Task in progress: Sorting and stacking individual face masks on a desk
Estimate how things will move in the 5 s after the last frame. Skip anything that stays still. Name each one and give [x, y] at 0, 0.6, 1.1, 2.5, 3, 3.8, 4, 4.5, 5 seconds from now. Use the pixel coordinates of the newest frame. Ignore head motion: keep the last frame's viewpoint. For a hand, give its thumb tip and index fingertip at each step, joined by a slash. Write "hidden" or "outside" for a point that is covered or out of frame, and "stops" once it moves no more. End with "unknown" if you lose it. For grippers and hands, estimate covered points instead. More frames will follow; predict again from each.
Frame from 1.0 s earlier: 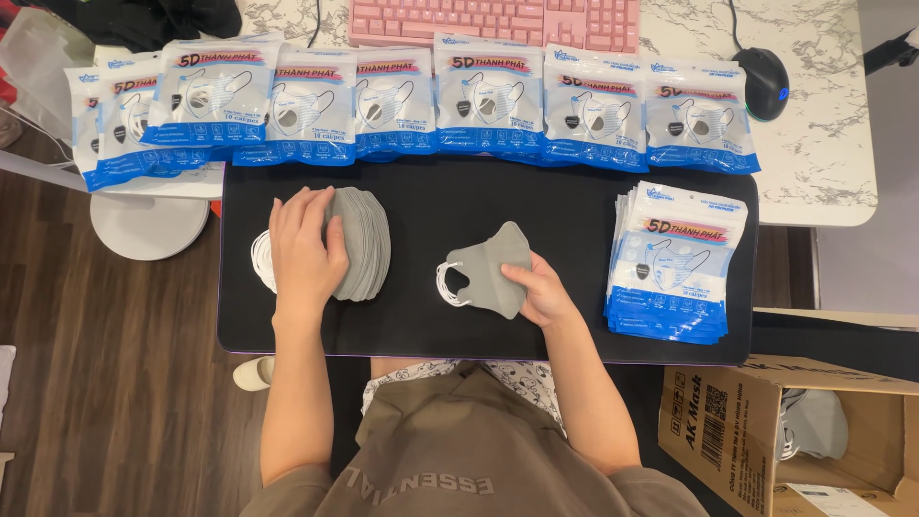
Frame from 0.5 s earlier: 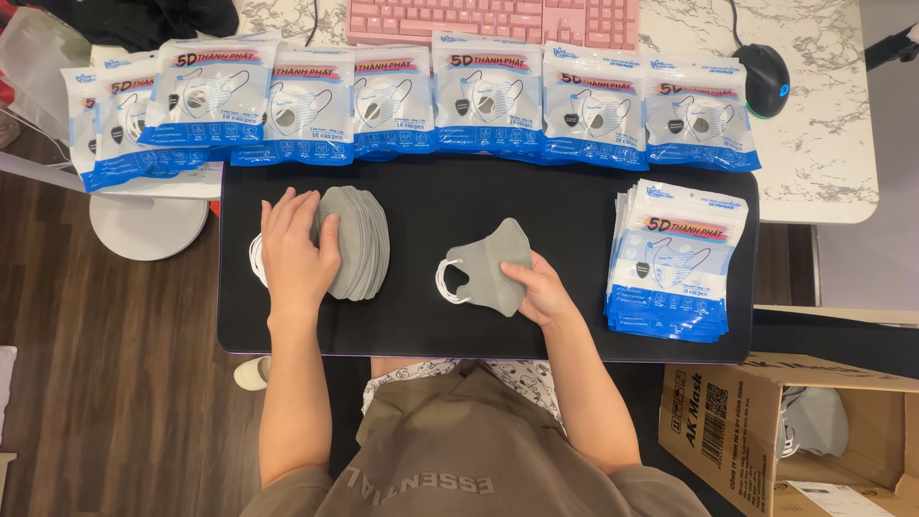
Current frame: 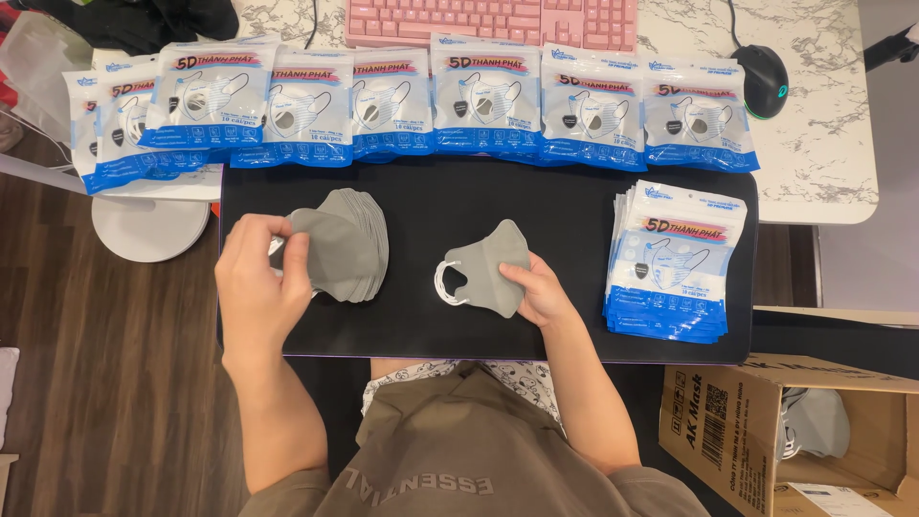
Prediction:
gray face mask: [322, 251] [492, 273] [493, 268] [485, 269] [484, 268] hidden hidden hidden hidden
gray face mask: hidden [325, 248] [325, 248] [325, 248] [325, 247] [436, 280] [487, 274] stops
left hand: [300, 229]/[296, 240] [487, 251]/[489, 238] [486, 241]/[488, 232] [332, 222]/[318, 193] [337, 219]/[319, 201] [425, 258]/[418, 228] [481, 256]/[482, 235] [487, 244]/[489, 231] [479, 245]/[477, 231]

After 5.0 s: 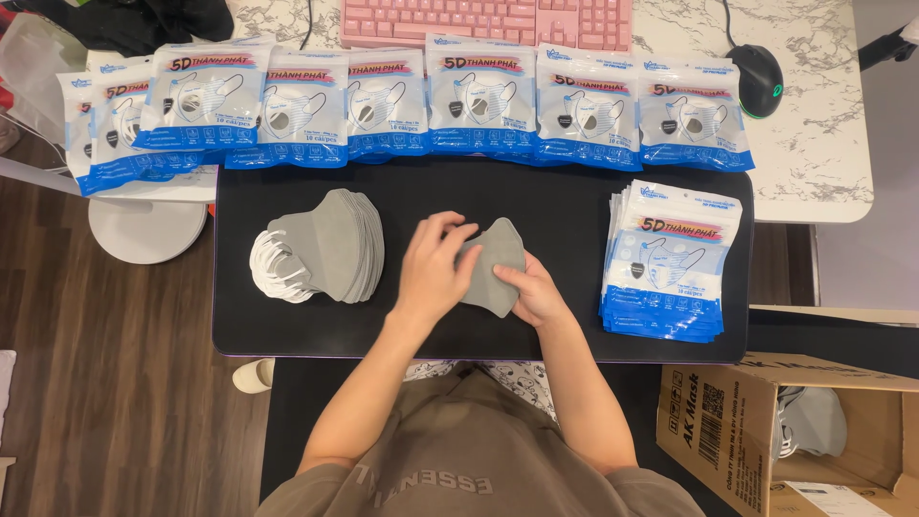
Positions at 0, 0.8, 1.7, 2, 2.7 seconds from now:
gray face mask: [320, 247] [320, 247] [320, 247] [321, 249] [457, 279]
left hand: [474, 245]/[472, 230] [323, 214]/[322, 197] [321, 214]/[317, 202] [320, 216]/[315, 217] [446, 257]/[449, 233]

